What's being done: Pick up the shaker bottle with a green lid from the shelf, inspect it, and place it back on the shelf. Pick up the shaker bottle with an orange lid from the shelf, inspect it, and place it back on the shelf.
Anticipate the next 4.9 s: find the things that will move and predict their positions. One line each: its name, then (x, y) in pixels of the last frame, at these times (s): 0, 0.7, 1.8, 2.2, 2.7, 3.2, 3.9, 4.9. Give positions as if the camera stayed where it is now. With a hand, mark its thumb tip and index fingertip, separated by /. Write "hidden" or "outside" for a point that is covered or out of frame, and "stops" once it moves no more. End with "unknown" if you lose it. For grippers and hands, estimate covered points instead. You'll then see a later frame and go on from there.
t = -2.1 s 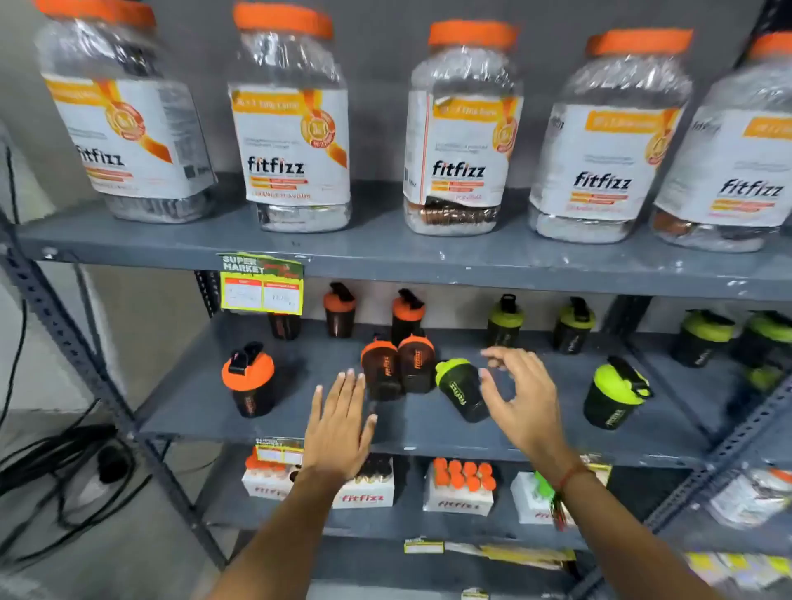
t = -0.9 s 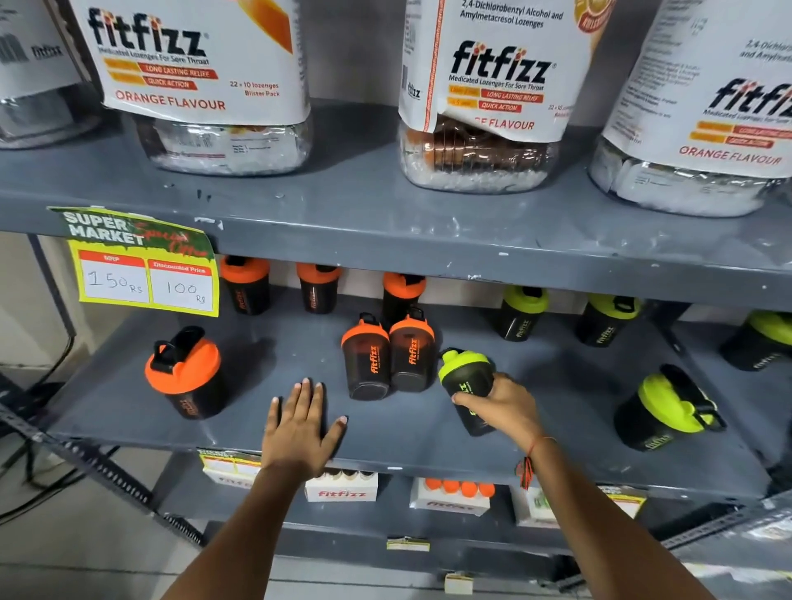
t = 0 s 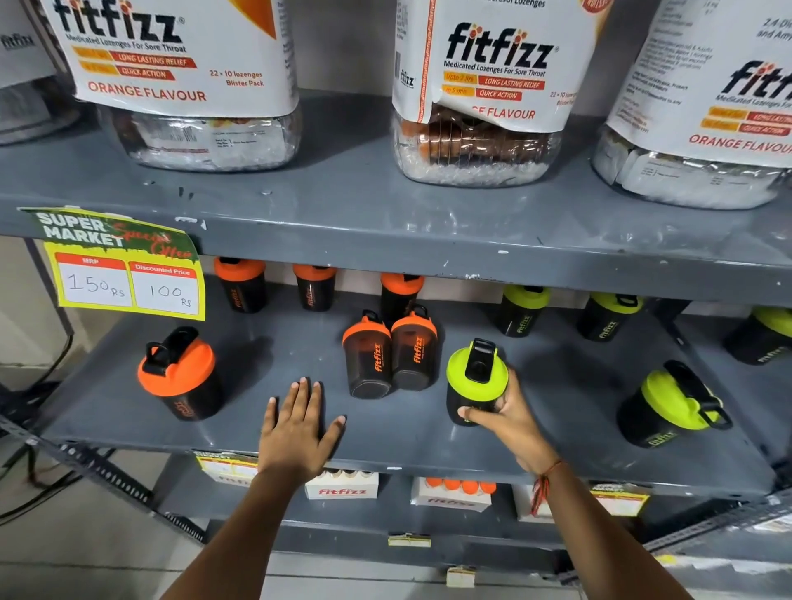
black shaker bottle with green lid: (475, 384) (465, 394) (554, 406) (567, 396) (562, 397) stops
dark shaker bottle with orange lid: (415, 350) (415, 350) (415, 350) (415, 350) (415, 350) (415, 350) (410, 346) (470, 363)
right hand: (460, 420)/(478, 367) (461, 413)/(457, 382) (551, 434)/(550, 393) (567, 428)/(559, 381) (566, 443)/(561, 376) (537, 346)/(564, 302) (393, 352)/(408, 353) (440, 383)/(487, 363)

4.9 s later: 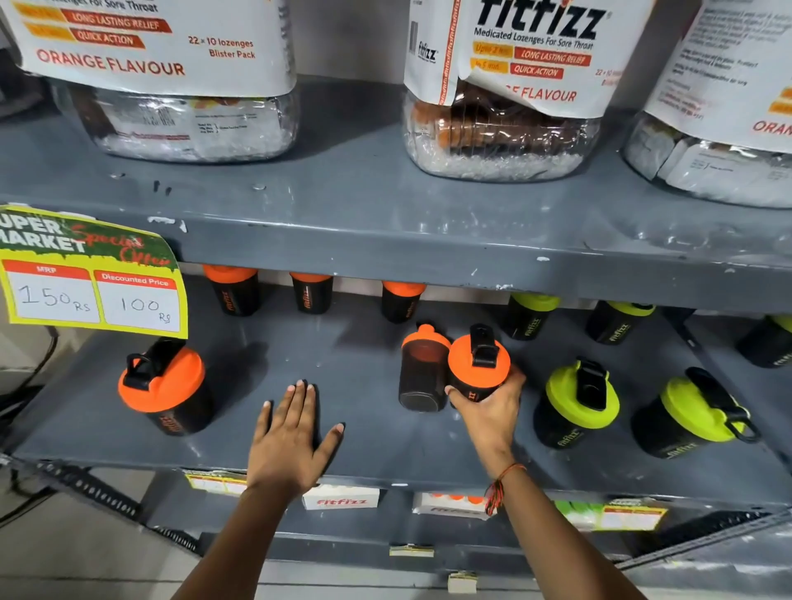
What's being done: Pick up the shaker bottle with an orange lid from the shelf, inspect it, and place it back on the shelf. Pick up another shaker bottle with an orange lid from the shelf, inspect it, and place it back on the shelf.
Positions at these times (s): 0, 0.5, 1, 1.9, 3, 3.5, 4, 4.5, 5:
dark shaker bottle with orange lid: (478, 369) (477, 369) (473, 377) (457, 423) (299, 384) stops
dark shaker bottle with orange lid: (423, 369) (423, 369) (423, 369) (423, 369) (423, 369) (423, 369) (386, 366) (385, 349) (397, 355)
left hand: (337, 422)/(305, 382) (337, 423)/(304, 382) (338, 423)/(305, 382) (338, 426)/(305, 383) (304, 445)/(254, 397) (305, 442)/(253, 394) (308, 434)/(255, 388) stops
right hand: (447, 391)/(496, 370) (455, 405)/(488, 358) (456, 393)/(465, 360) (461, 438)/(448, 417) (278, 420)/(305, 371) (276, 434)/(318, 358) (399, 341)/(419, 351) (377, 353)/(384, 348) (391, 385)/(405, 340)

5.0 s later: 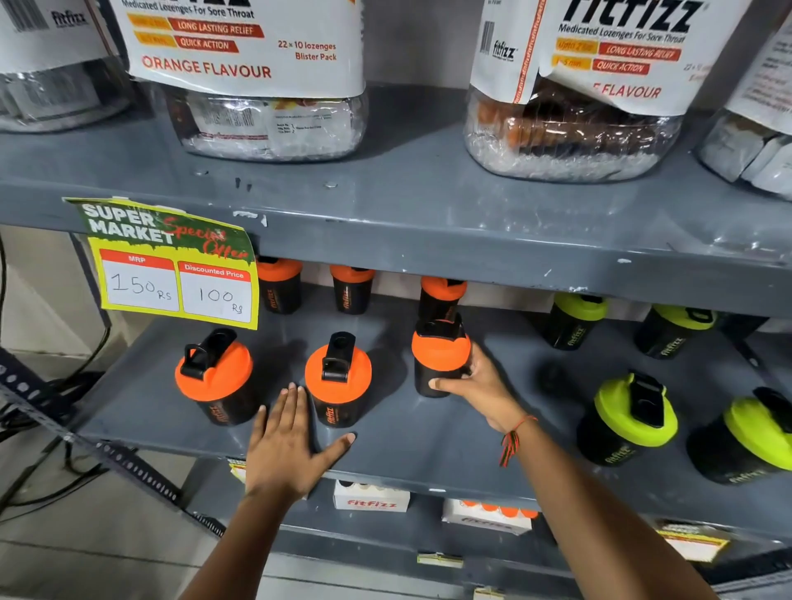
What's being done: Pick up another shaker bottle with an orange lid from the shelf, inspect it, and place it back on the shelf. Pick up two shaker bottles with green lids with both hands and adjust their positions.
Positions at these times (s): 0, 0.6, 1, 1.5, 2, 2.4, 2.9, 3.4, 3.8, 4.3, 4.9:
dark shaker bottle with orange lid: (441, 358) (441, 359) (438, 359) (445, 390) (475, 426) (477, 410) (450, 395) (446, 398) (446, 398) (439, 393) (435, 396)
left hand: (348, 432)/(297, 384) (347, 432)/(298, 385) (348, 433)/(297, 385) (347, 432)/(297, 385) (348, 434)/(298, 386) (349, 434)/(299, 386) (348, 434)/(298, 385) (348, 433)/(298, 384) (369, 420)/(316, 380) (359, 415)/(310, 389) (411, 478)/(347, 462)
right hand: (429, 388)/(444, 344) (435, 397)/(441, 348) (420, 389)/(443, 376) (414, 426)/(449, 404) (481, 448)/(458, 407) (470, 431)/(464, 391) (440, 431)/(451, 379) (434, 438)/(450, 384) (426, 447)/(449, 385) (419, 437)/(436, 389) (469, 482)/(500, 424)

